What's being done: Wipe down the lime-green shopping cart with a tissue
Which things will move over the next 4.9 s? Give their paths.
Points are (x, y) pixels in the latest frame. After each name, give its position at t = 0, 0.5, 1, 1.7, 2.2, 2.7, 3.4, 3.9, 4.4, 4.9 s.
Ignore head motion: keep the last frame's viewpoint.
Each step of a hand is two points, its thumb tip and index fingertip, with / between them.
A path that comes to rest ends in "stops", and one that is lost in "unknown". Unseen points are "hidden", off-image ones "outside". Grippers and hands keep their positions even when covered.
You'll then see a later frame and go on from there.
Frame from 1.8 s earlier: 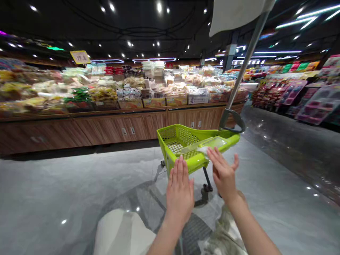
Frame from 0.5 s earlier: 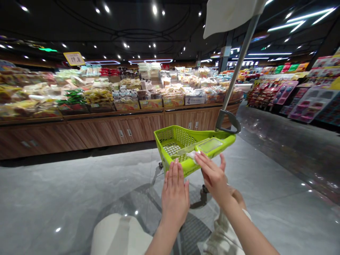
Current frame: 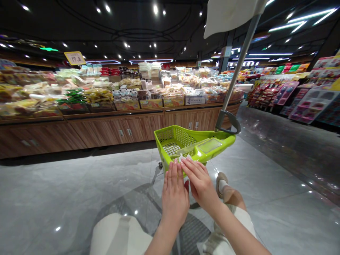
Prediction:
white tissue: (184, 159) (187, 156) (183, 160) (181, 161) (189, 157) (206, 149) (209, 147) (199, 152) (184, 156) (182, 158)
right hand: (189, 178)/(179, 162) (196, 175)/(189, 159) (192, 177)/(180, 162) (190, 177)/(178, 163) (196, 174)/(191, 159) (216, 163)/(210, 148) (216, 162)/(209, 147) (211, 167)/(201, 154) (192, 179)/(184, 163) (192, 178)/(184, 160)

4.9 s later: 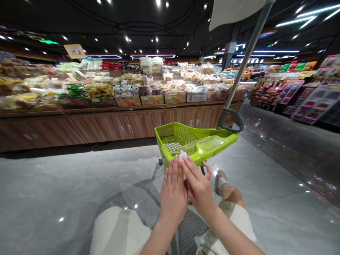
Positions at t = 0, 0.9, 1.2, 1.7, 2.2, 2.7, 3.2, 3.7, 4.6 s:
white tissue: (183, 155) (202, 149) (187, 154) (202, 148) (204, 147) (205, 148) (194, 151) (186, 153) (215, 143)
left hand: (183, 179)/(181, 161) (183, 178)/(181, 161) (183, 179)/(181, 162) (184, 178)/(180, 161) (183, 178)/(181, 161) (181, 178)/(179, 161) (179, 178)/(177, 161) (179, 178)/(177, 161) (185, 171)/(179, 153)
right hand: (192, 176)/(185, 158) (212, 165)/(204, 150) (193, 174)/(186, 158) (208, 165)/(202, 149) (213, 163)/(205, 147) (214, 162)/(207, 147) (206, 167)/(197, 153) (199, 170)/(188, 157) (219, 159)/(216, 141)

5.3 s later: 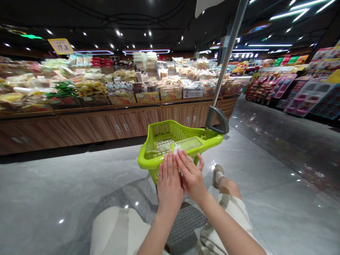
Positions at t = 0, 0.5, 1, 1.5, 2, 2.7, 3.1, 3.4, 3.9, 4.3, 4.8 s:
white tissue: (177, 149) (178, 148) (177, 148) (176, 150) (175, 151) (182, 152) (178, 149) (204, 145) (207, 141) (177, 149) (175, 149)
right hand: (186, 170)/(178, 154) (186, 170)/(178, 154) (187, 168)/(178, 153) (188, 169)/(179, 153) (184, 170)/(176, 153) (195, 167)/(186, 150) (189, 168)/(182, 151) (210, 157)/(206, 142) (212, 156)/(207, 140) (187, 169)/(176, 155) (182, 171)/(172, 155)

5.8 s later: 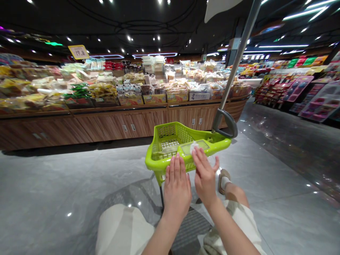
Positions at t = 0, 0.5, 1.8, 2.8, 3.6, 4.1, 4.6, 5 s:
white tissue: (194, 147) (200, 146) (201, 147) (199, 150) (203, 155) (206, 162) (201, 157) (202, 148)
right hand: (199, 167)/(193, 150) (203, 166)/(198, 148) (209, 164)/(201, 149) (202, 170)/(200, 146) (205, 161)/(197, 151) (207, 162)/(199, 148) (204, 156)/(200, 147) (206, 161)/(194, 148)

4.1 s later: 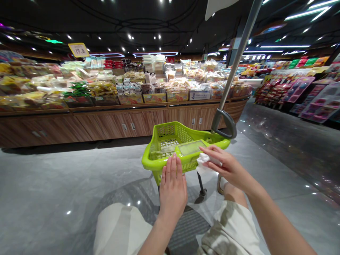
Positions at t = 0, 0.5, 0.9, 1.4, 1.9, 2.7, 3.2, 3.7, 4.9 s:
white tissue: (205, 163) (199, 158) (201, 149) (199, 156) (196, 154) (192, 148) (207, 144) (203, 148) (205, 149)
right hand: (206, 162)/(198, 149) (203, 157)/(199, 147) (205, 162)/(193, 148) (202, 165)/(199, 148) (199, 165)/(198, 151) (196, 166)/(188, 155) (209, 159)/(204, 146) (207, 164)/(201, 152) (211, 160)/(207, 148)

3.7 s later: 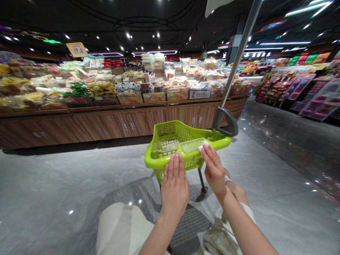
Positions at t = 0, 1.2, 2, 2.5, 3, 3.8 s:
white tissue: (203, 147) (206, 148) (198, 146) (198, 146) (186, 154) (210, 145)
right hand: (208, 162)/(202, 150) (212, 159)/(208, 146) (202, 162)/(198, 149) (203, 161)/(195, 148) (192, 170)/(187, 158) (213, 160)/(210, 147)

